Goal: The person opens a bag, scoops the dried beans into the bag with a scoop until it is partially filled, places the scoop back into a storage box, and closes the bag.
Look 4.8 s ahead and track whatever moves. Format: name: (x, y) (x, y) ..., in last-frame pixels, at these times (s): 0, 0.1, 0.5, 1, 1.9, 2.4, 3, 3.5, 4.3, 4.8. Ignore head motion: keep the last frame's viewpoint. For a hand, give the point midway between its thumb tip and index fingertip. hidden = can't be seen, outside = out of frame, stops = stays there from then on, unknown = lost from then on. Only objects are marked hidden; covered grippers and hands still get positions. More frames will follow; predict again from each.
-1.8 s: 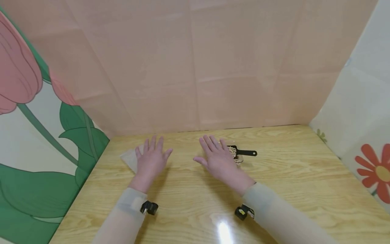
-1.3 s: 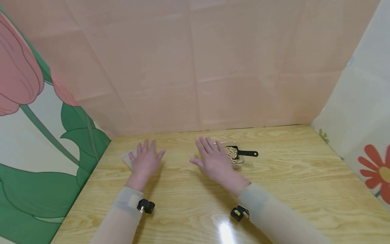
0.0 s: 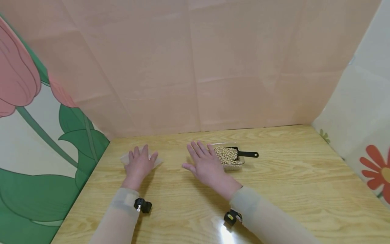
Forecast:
clear plastic zip bag: (140, 160) (140, 160) (141, 159) (147, 155) (168, 154) (174, 154) (185, 156) (189, 157) (186, 146) (188, 148)
left hand: (158, 149) (158, 150) (158, 151) (162, 151) (182, 153) (189, 156) (198, 162) (201, 164) (188, 158) (193, 152)

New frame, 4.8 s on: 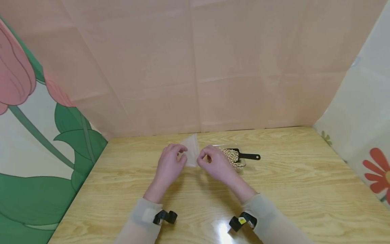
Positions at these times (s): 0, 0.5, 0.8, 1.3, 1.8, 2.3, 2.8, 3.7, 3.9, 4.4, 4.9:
right hand: (206, 161) (204, 164) (202, 166) (202, 166) (203, 152) stops

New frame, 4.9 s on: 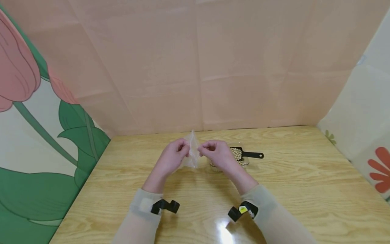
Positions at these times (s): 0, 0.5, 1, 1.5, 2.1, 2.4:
left hand: (195, 149) (191, 147) (187, 146) (182, 146) (189, 148) (191, 149)
right hand: (205, 150) (207, 149) (212, 148) (213, 149) (208, 152) (207, 153)

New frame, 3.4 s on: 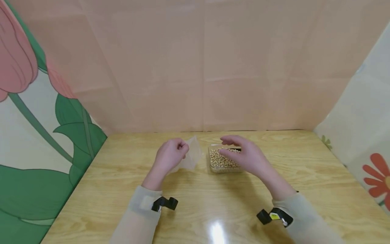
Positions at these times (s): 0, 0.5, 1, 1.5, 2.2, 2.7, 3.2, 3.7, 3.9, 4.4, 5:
black plastic scoop: (236, 150) (236, 150) (236, 150) (236, 150) (250, 153) (252, 150) (255, 146) (257, 143) (255, 147) (251, 149) (246, 152)
right hand: (228, 145) (248, 147) (255, 149) (256, 156) (255, 156) (256, 151) (262, 147) (267, 145) (264, 147) (257, 152) (249, 154)

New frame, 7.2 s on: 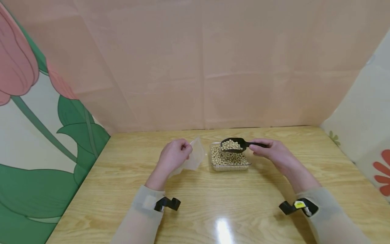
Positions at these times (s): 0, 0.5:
black plastic scoop: (242, 144) (234, 141)
right hand: (256, 145) (249, 141)

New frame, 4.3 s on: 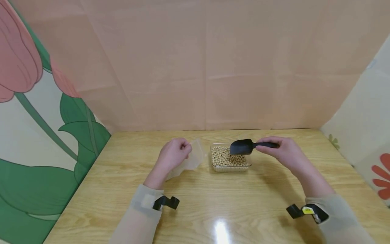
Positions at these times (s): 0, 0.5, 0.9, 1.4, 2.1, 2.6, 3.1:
black plastic scoop: (250, 146) (250, 149) (249, 151) (246, 153) (243, 155) (240, 156) (238, 157)
right hand: (263, 145) (262, 148) (261, 150) (257, 151) (252, 154) (249, 156) (247, 157)

